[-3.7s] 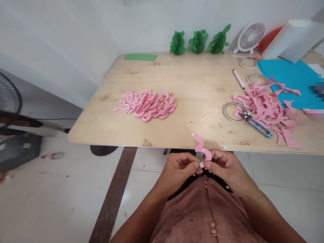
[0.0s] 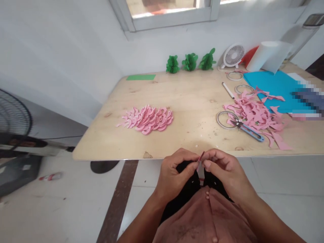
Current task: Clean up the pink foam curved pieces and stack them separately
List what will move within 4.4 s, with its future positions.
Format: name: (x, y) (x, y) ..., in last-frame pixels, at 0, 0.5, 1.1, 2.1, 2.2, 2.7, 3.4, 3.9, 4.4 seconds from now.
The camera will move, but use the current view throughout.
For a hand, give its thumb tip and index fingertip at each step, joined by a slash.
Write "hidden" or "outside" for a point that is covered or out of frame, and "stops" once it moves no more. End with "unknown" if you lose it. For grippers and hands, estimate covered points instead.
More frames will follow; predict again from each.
pink curved foam piece: (201, 159) (201, 159) (201, 160) (201, 162) (201, 162) (200, 166) stops
left hand: (197, 164)/(201, 161) (197, 162)/(204, 161) (197, 163)/(202, 163) (199, 164)/(201, 166) (199, 163)/(201, 167) (200, 164)/(200, 168) (200, 166)/(200, 169) (197, 165)/(195, 163) (197, 167)/(200, 170)
right hand: (203, 162)/(201, 164) (202, 161)/(204, 167) (203, 161)/(201, 166) (204, 163)/(201, 168) (203, 164)/(201, 169) (203, 166)/(200, 172) (203, 169)/(200, 176) stops

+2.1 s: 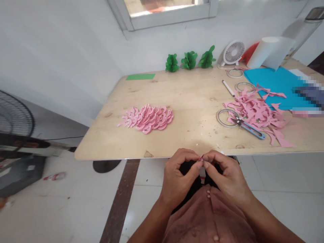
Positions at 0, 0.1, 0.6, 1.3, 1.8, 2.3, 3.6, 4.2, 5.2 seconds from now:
pink curved foam piece: (201, 160) (201, 160) (201, 164) (200, 166) (199, 167) (200, 166) (200, 163) stops
left hand: (200, 163)/(202, 164) (199, 162)/(201, 165) (200, 162)/(201, 166) (200, 164)/(200, 167) (197, 164)/(195, 161) (197, 165)/(200, 169) (197, 165)/(201, 168) stops
right hand: (204, 162)/(201, 167) (203, 162)/(201, 167) (203, 165)/(201, 170) (203, 168)/(200, 174) (201, 168)/(199, 174) (203, 169)/(200, 175) (203, 166)/(200, 171) (202, 166)/(199, 169) (204, 164)/(201, 172)

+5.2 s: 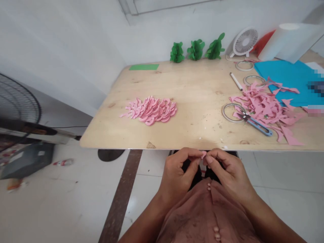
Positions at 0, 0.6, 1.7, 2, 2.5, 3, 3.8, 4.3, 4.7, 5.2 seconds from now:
left hand: (199, 159)/(205, 158) (201, 161)/(207, 160) (199, 161)/(202, 148) (197, 161)/(201, 147) (197, 161)/(199, 146) (198, 161)/(200, 147) (200, 160)/(199, 148) (200, 160)/(200, 147) (201, 161)/(200, 147) (200, 161)/(200, 150)
right hand: (207, 157)/(203, 165) (206, 158)/(204, 164) (210, 158)/(204, 162) (211, 159)/(203, 158) (216, 157)/(213, 157) (207, 162)/(202, 157) (205, 162)/(201, 153) (206, 162)/(202, 150) stops

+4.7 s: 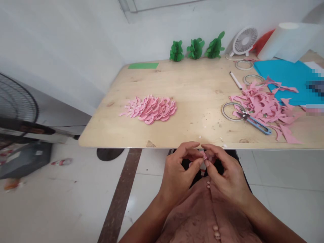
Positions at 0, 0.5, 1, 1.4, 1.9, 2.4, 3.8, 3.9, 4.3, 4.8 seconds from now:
left hand: (201, 160)/(200, 146) (200, 159)/(200, 148) (201, 161)/(208, 161) (201, 160)/(207, 160) (201, 160)/(207, 160) (201, 159)/(207, 159) (200, 161)/(207, 162) stops

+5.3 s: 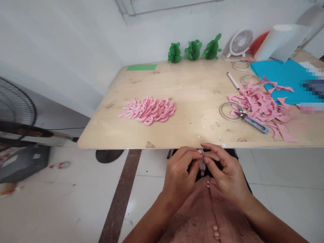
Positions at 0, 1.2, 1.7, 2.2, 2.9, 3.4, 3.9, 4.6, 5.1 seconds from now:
left hand: (199, 158)/(205, 161) (199, 160)/(204, 163) (199, 165)/(206, 167) (198, 164)/(202, 162) (196, 161)/(197, 152) (191, 156)/(195, 153) (197, 159)/(200, 161) (199, 159)/(204, 161) (198, 160)/(206, 164)
right hand: (206, 157)/(201, 147) (204, 158)/(201, 147) (205, 157)/(201, 147) (205, 157)/(201, 148) (205, 161)/(200, 158) (205, 161)/(201, 164) (204, 159)/(201, 164) (206, 158)/(200, 159) (206, 160)/(197, 154)

